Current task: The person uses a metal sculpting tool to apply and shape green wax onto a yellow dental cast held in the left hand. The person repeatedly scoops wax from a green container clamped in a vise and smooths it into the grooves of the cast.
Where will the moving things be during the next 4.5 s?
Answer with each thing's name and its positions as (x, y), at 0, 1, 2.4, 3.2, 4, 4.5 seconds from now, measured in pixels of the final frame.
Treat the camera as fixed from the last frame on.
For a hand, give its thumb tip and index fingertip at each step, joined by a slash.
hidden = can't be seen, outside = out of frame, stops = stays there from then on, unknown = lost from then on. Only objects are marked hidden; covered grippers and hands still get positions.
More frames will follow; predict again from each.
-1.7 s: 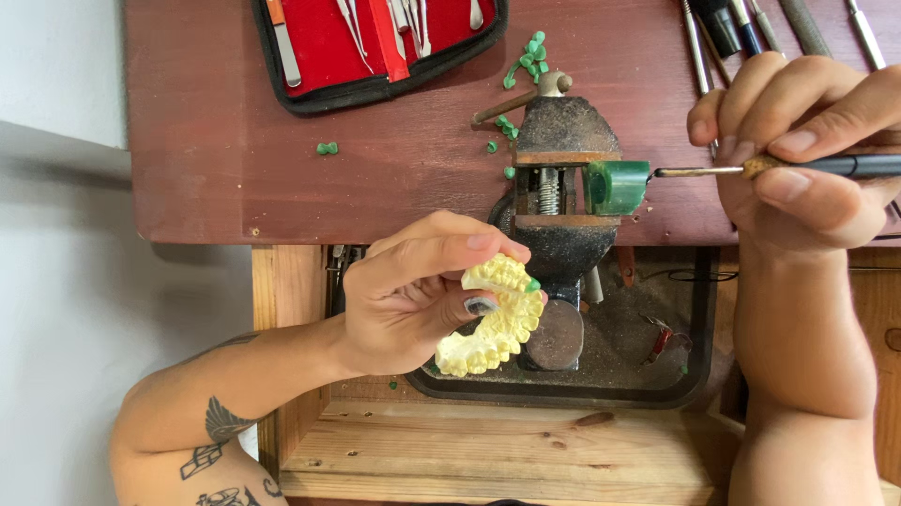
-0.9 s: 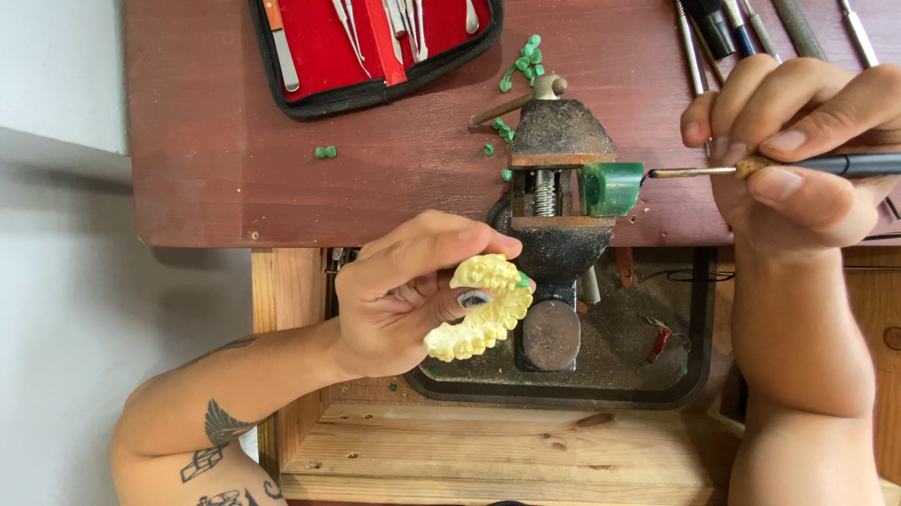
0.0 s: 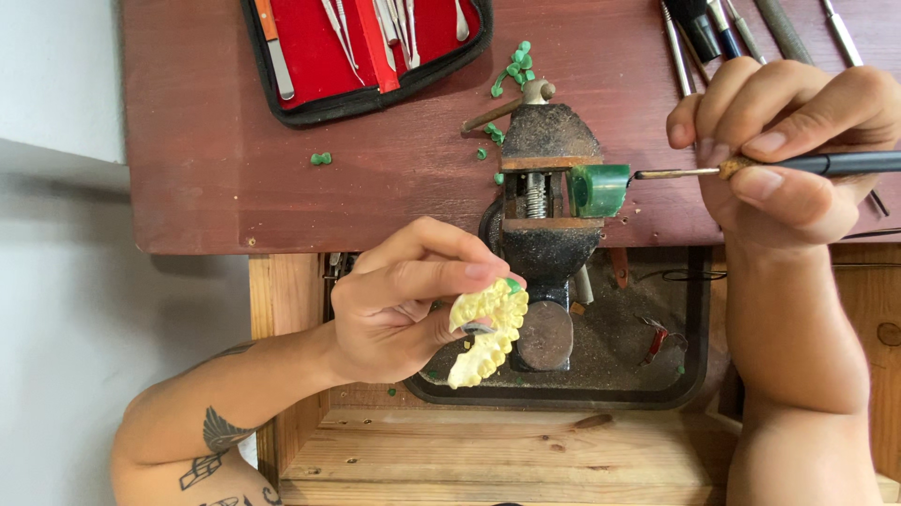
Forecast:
metal wax sculpting pen with dark handle: (814, 164) (817, 163) (717, 299) (716, 301) (721, 287) (717, 289)
left hand: (478, 316)/(485, 278) (483, 316)/(469, 273) (471, 330)/(481, 310) (473, 330)/(483, 311) (473, 309)/(474, 301) (477, 306)/(475, 299)
right hand: (741, 182)/(782, 147) (741, 179)/(784, 145) (637, 296)/(670, 286) (631, 298)/(665, 289) (646, 293)/(677, 274) (638, 286)/(672, 276)

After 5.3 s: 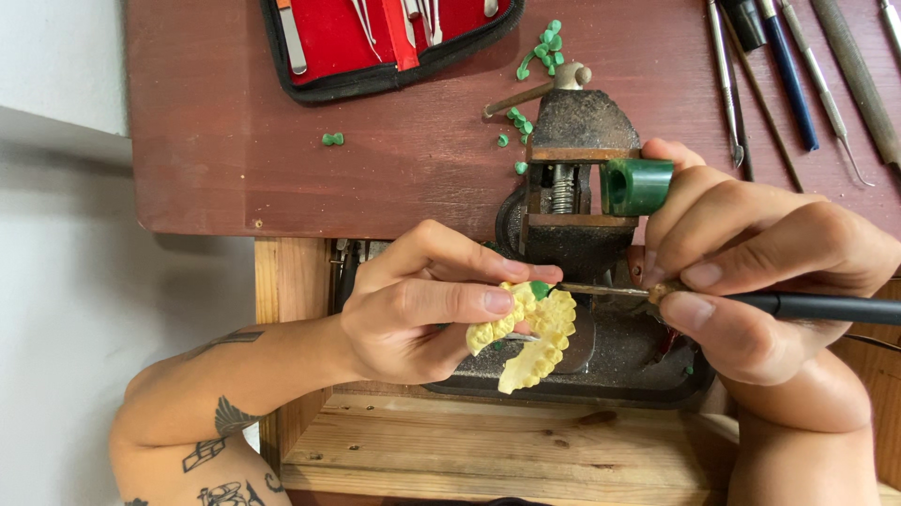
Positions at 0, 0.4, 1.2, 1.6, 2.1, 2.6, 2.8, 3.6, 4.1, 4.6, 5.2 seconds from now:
metal wax sculpting pen with dark handle: (769, 304) (773, 296) (769, 304) (782, 298) (877, 211) (880, 175) (873, 178) (870, 180) stops
left hand: (491, 313)/(502, 305) (492, 317)/(496, 290) (482, 312)/(493, 281) (490, 306)/(498, 265) (485, 286)/(514, 232) (489, 289)/(509, 232) (486, 298)/(496, 217) (456, 301)/(499, 215) (466, 373)/(501, 199) (479, 373)/(467, 223) (464, 374)/(431, 236)
right hand: (676, 293)/(716, 284) (690, 295)/(730, 282) (670, 303)/(710, 295) (685, 302)/(728, 290) (812, 238)/(835, 206) (812, 195)/(838, 164) (798, 192)/(832, 156) (786, 198)/(827, 158) (780, 195)/(824, 160) (782, 197)/(826, 162) (781, 189)/(824, 158)

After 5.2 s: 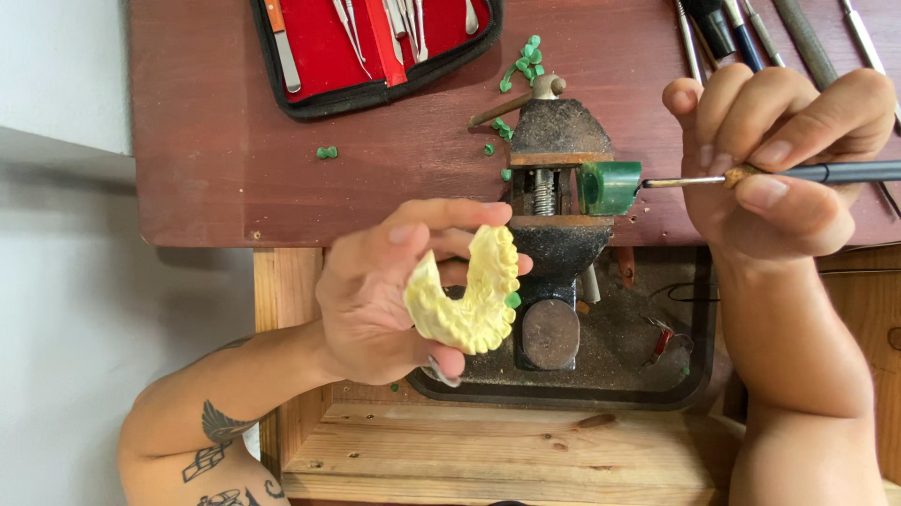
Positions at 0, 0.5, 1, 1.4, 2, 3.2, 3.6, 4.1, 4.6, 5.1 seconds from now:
metal wax sculpting pen with dark handle: (821, 174) (826, 174) (844, 175) (838, 174) (831, 175) (829, 176) (832, 222) (755, 319) (736, 321) (740, 319)
left hand: (451, 367)/(412, 235) (485, 377)/(457, 277) (557, 391)/(572, 286) (535, 409)/(527, 331) (527, 415)/(510, 339) (508, 400)/(483, 315) (507, 402)/(483, 317) (518, 399)/(479, 324) (527, 390)/(474, 309) (539, 376)/(471, 312)
right hand: (747, 187)/(783, 156) (749, 189)/(788, 158) (756, 189)/(787, 164) (751, 191)/(781, 165) (748, 188)/(781, 162) (743, 188)/(783, 162) (737, 233)/(784, 210) (667, 325)/(697, 313) (649, 330)/(681, 316) (659, 325)/(692, 312)

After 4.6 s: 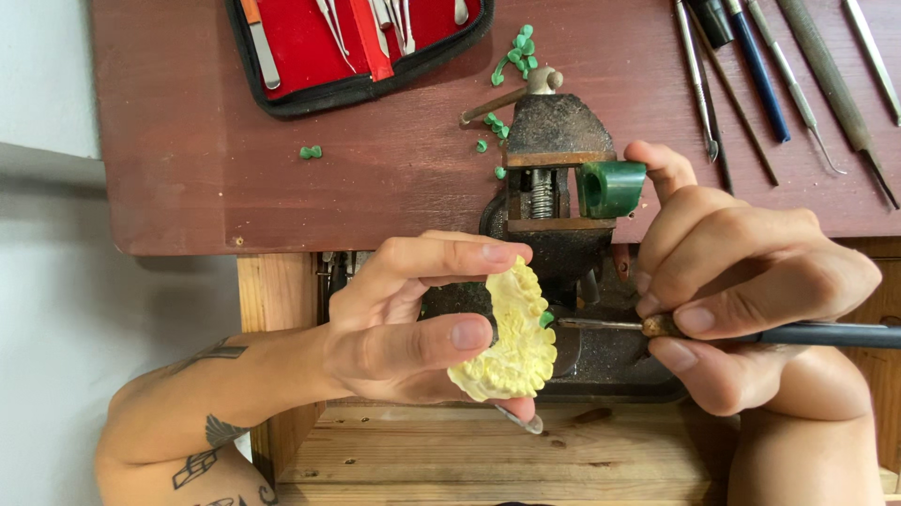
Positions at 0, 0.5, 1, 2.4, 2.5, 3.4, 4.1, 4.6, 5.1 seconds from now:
metal wax sculpting pen with dark handle: (760, 333) (764, 330) (750, 331) (744, 332) (743, 332) (762, 319) (748, 330) (750, 328) (811, 279)
left hand: (534, 406)/(480, 329) (547, 390)/(477, 332) (543, 361)/(483, 340) (541, 361)/(483, 342) (536, 360)/(485, 339) (531, 365)/(476, 331) (541, 376)/(469, 328) (542, 377)/(472, 325) (501, 396)/(442, 286)
right hand: (665, 342)/(699, 328) (675, 337)/(711, 323) (659, 317)/(703, 310) (655, 318)/(694, 315) (655, 320)/(691, 317) (671, 315)/(718, 305) (657, 322)/(705, 312) (663, 320)/(708, 308) (741, 296)/(767, 269)

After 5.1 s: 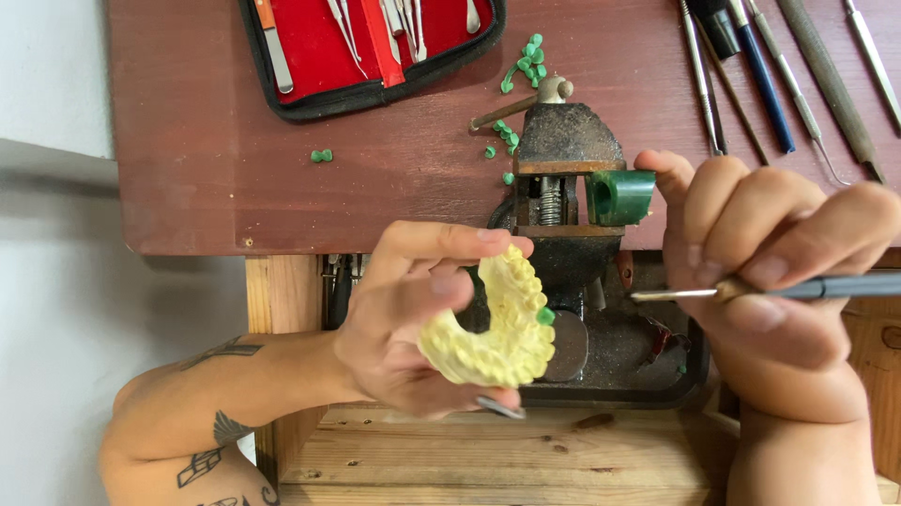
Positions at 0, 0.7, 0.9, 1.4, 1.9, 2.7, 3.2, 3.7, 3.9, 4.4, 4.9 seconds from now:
metal wax sculpting pen with dark handle: (824, 287) (854, 177) (848, 177) (844, 177) (842, 176) (843, 176) (844, 177) (845, 177) (844, 177) (796, 302) (765, 299)
left hand: (514, 398)/(462, 288) (463, 364)/(439, 254) (481, 386)/(450, 269) (508, 397)/(483, 307) (532, 402)/(502, 343) (524, 385)/(512, 353) (528, 398)/(505, 333) (527, 399)/(499, 329) (531, 398)/(499, 330) (526, 398)/(492, 326) (531, 390)/(499, 344)
right hand: (753, 303)/(780, 276) (782, 190)/(814, 155) (772, 186)/(807, 155) (766, 188)/(801, 157) (765, 186)/(799, 155) (764, 186)/(803, 155) (762, 188)/(801, 157) (764, 188)/(803, 157) (762, 188)/(801, 158) (699, 323)/(734, 301) (669, 302)/(706, 292)

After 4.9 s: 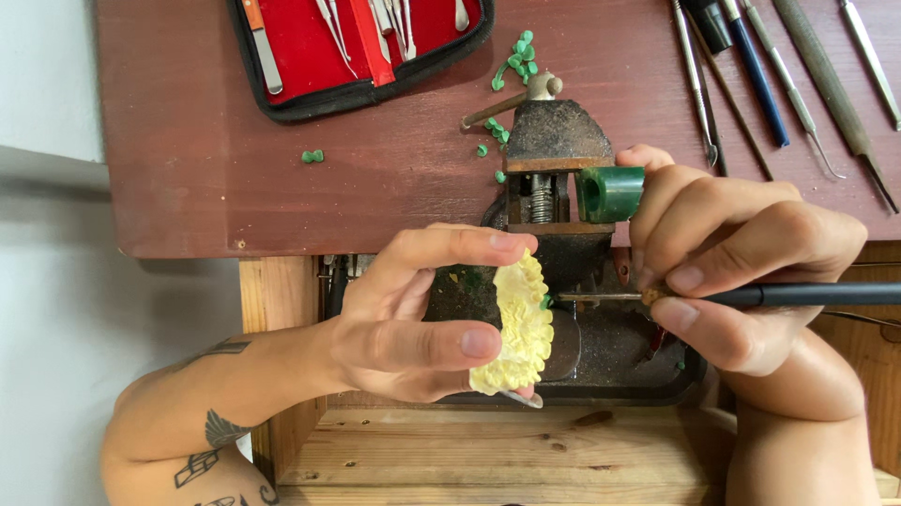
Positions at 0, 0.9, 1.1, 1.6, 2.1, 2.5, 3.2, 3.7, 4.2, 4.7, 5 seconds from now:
metal wax sculpting pen with dark handle: (755, 295) (748, 297) (748, 296) (751, 294) (753, 293) (758, 292) (761, 292) (760, 303) (762, 304) (797, 283) (854, 193)
left hand: (523, 389)/(487, 345) (516, 390)/(481, 329) (518, 387)/(483, 329) (520, 386)/(481, 330) (520, 388)/(481, 328) (519, 390)/(481, 328) (519, 390)/(481, 328) (513, 398)/(469, 314) (513, 397)/(469, 313) (501, 399)/(451, 295) (473, 390)/(431, 265)
right hand: (659, 300)/(696, 289) (660, 309)/(690, 293) (656, 304)/(690, 293) (657, 302)/(695, 292) (664, 302)/(701, 289) (668, 304)/(703, 291) (671, 300)/(702, 291) (670, 320)/(705, 303) (668, 325)/(708, 307) (709, 314)/(742, 285) (790, 214)/(814, 185)

